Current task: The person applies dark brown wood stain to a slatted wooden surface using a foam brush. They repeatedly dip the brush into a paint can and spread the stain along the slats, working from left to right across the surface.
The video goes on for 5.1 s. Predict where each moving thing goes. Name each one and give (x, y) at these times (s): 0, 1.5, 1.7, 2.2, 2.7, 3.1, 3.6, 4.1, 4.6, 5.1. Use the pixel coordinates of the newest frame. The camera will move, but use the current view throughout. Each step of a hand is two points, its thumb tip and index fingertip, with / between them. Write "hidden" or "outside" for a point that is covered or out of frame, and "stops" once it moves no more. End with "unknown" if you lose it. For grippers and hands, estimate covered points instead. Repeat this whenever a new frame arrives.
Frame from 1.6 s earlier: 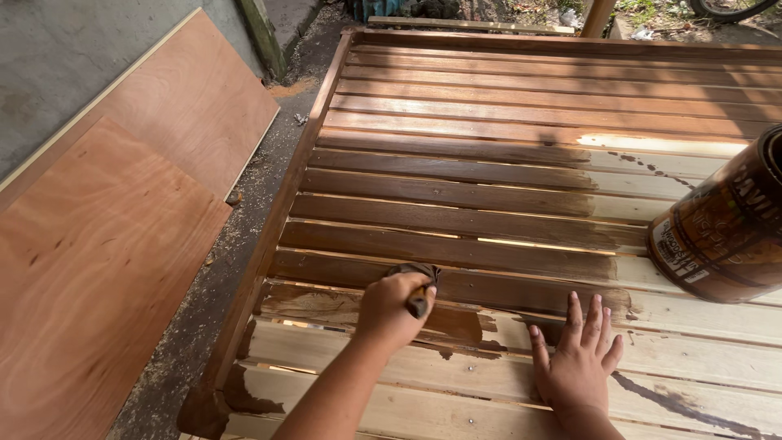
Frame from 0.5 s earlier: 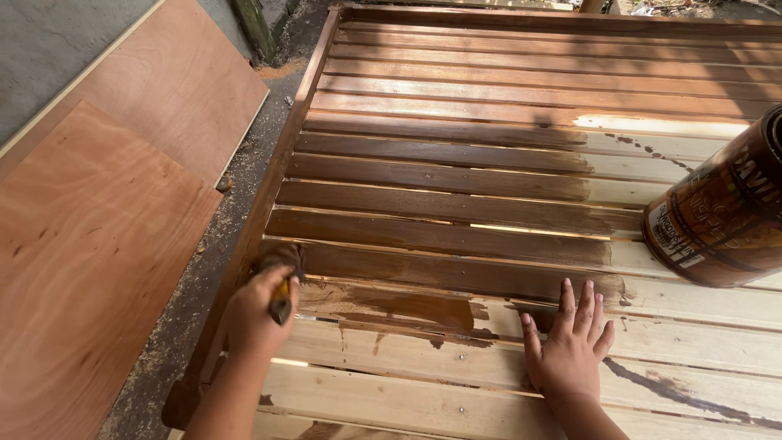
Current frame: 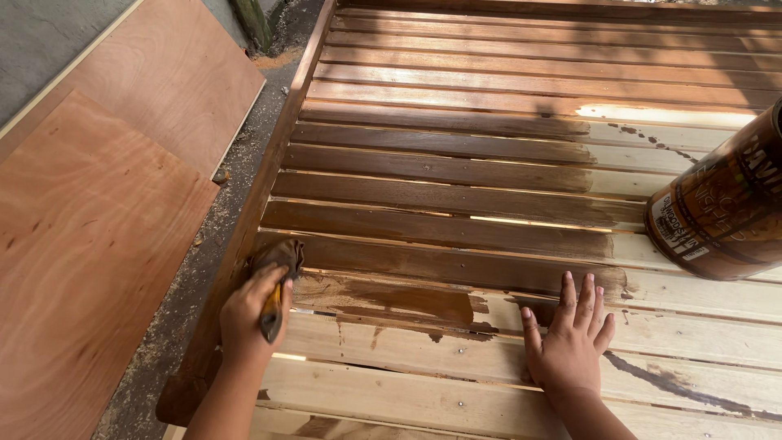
yellow-handled brush wrapped in cloth: (276, 284) (258, 227) (271, 224) (274, 249) (284, 252) (356, 260) (271, 267) (268, 189) (221, 296) (328, 251)
left hand: (290, 268)/(286, 257) (275, 214)/(272, 220) (279, 219)/(276, 225) (286, 244)/(282, 246) (308, 233)/(304, 255) (366, 247)/(367, 253) (284, 271)/(276, 258) (285, 181)/(281, 162) (240, 289)/(232, 270) (343, 255)/(325, 257)
right hand: (525, 311)/(572, 273) (523, 310)/(569, 274) (525, 310)/(570, 273) (523, 310)/(570, 273) (523, 310)/(568, 274) (524, 311)/(570, 275) (524, 311)/(571, 274) (526, 309)/(570, 273) (527, 310)/(572, 274) (562, 316)/(602, 283)

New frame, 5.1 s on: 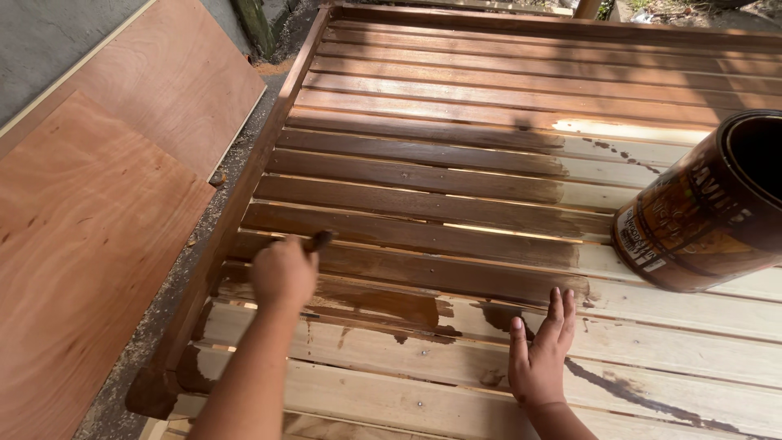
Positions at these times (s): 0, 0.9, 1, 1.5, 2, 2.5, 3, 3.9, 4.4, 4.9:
yellow-handled brush wrapped in cloth: (299, 252) (215, 239) (258, 237) (601, 267) outside (776, 227) outside (362, 302) (548, 320) (227, 293)
open can of brown wood stain: (706, 205) (706, 205) (706, 205) (706, 205) (677, 224) (664, 232) (686, 210) (718, 199) stops
left hand: (314, 256)/(296, 257) (238, 230)/(219, 234) (274, 236)/(256, 236) (625, 255)/(599, 267) outside (759, 238)/(756, 229) outside (373, 296)/(372, 280) (562, 323)/(559, 306) (248, 288)/(247, 266)
right hand: (517, 320)/(556, 290) (641, 287)/(725, 269) (678, 276)/outside (779, 230)/outside outside outside (771, 269)/outside (634, 323)/(695, 291) (630, 342)/(683, 325) (561, 350)/(616, 336)

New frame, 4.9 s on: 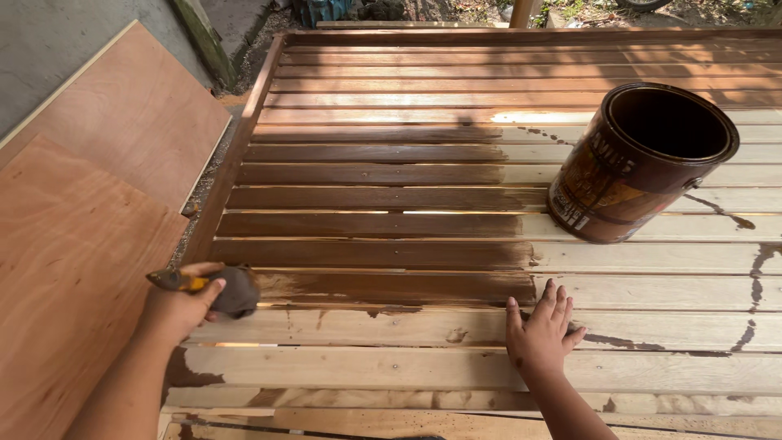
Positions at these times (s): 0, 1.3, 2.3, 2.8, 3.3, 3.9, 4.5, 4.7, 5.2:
yellow-handled brush wrapped in cloth: (208, 287) (285, 297) (203, 296) (203, 290) (226, 292) (516, 281) (190, 279) (221, 282) (524, 294)
left hand: (227, 280)/(225, 262) (303, 287)/(302, 277) (219, 281)/(213, 275) (224, 276)/(219, 271) (242, 276)/(238, 265) (531, 280)/(531, 269) (208, 272)/(205, 252) (230, 278)/(227, 278) (539, 292)/(535, 290)
right hand: (511, 302)/(556, 284) (394, 329)/(419, 288) (384, 334)/(406, 291) (387, 334)/(408, 291) (417, 322)/(447, 287) (537, 331)/(582, 299) (472, 326)/(507, 287) (503, 327)/(540, 291) (577, 328)/(610, 292)

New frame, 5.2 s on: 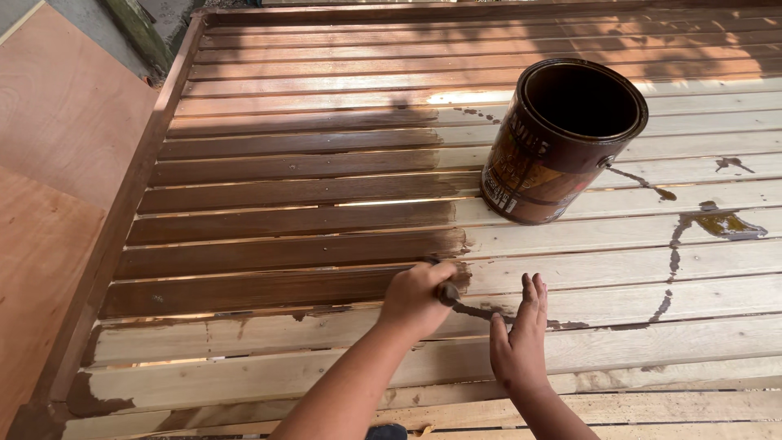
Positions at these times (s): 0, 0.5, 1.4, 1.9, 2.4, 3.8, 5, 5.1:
yellow-handled brush wrapped in cloth: (442, 287) (294, 306) (49, 316) (195, 304) (78, 325) (113, 320) (71, 286) (115, 293)
left hand: (456, 283)/(453, 282) (309, 304)/(308, 287) (82, 298)/(81, 298) (206, 289)/(208, 281) (115, 302)/(112, 295) (125, 298)/(118, 291) (89, 288)/(79, 279) (124, 301)/(112, 294)
right hand: (499, 316)/(529, 277) (411, 324)/(432, 278) (305, 341)/(322, 289) (311, 340)/(326, 289) (310, 341)/(326, 290) (308, 341)/(323, 290) (338, 334)/(362, 285) (364, 325)/(393, 280)

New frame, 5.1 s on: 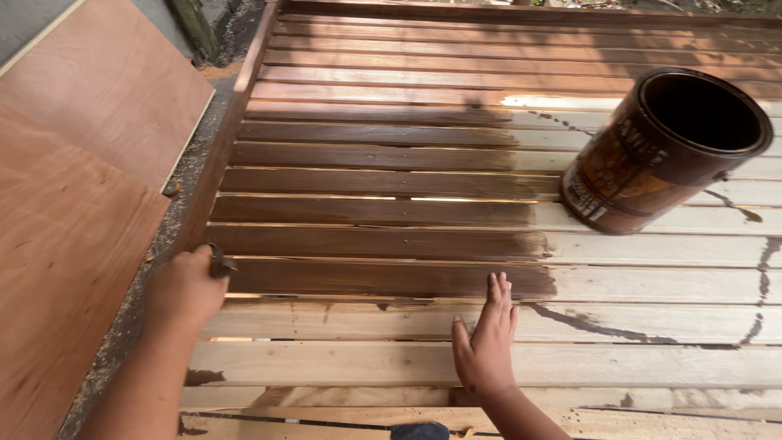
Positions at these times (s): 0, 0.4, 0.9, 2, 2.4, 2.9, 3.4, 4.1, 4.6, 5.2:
yellow-handled brush wrapped in cloth: (217, 265) (486, 280) (402, 267) (703, 173) (719, 161) (680, 132) (469, 175) (214, 325) (324, 347) (230, 340)
open can of brown wood stain: (662, 150) (662, 150) (662, 150) (650, 184) (648, 176) (625, 157) (634, 152) stops
left hand: (226, 274)/(214, 266) (480, 290)/(471, 274) (423, 252)/(404, 258) (693, 188)/(700, 180) (720, 180)/(718, 165) (688, 110)/(677, 111) (450, 179)/(455, 170) (237, 315)/(219, 301) (325, 360)/(326, 320) (230, 377)/(222, 324)
right hand: (460, 320)/(495, 277) (632, 259)/(718, 226) (758, 135)/(763, 171) (751, 228)/(754, 207) (759, 217)/(748, 203) (728, 149)/(724, 159) (691, 188)/(695, 199) (486, 286)/(516, 258) (430, 320)/(453, 283) (416, 335)/(435, 292)

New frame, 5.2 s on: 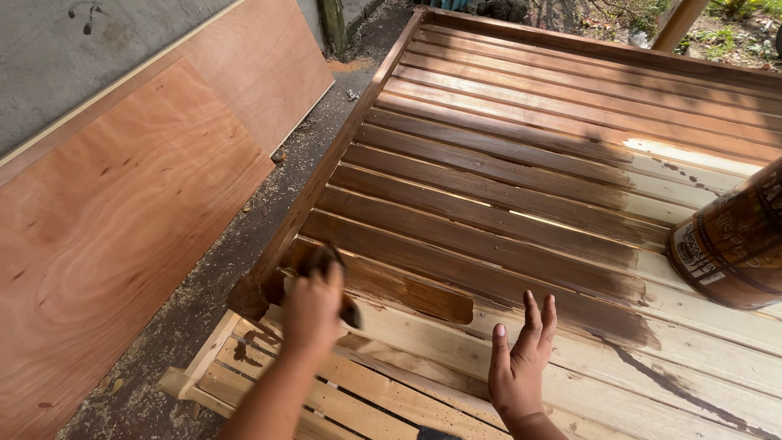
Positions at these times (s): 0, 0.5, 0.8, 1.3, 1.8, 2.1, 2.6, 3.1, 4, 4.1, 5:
yellow-handled brush wrapped in cloth: (332, 281) (385, 286) (546, 361) (404, 301) (533, 319) (388, 272) (568, 317) (493, 301) (517, 328) (575, 345) (361, 274)
left hand: (324, 311)/(330, 265) (387, 307)/(387, 285) (546, 372)/(550, 344) (431, 302)/(420, 278) (551, 326)/(549, 305) (411, 273)/(410, 257) (587, 326)/(583, 308) (513, 314)/(522, 297) (539, 341)/(541, 332) (593, 356)/(596, 345) (376, 288)/(377, 262)
right hand: (501, 327)/(528, 295) (588, 348)/(606, 316) (672, 386)/(689, 350) (690, 391)/(711, 361) (687, 381)/(716, 358) (662, 381)/(701, 368) (675, 400)/(698, 378) (673, 403)/(697, 380) stops

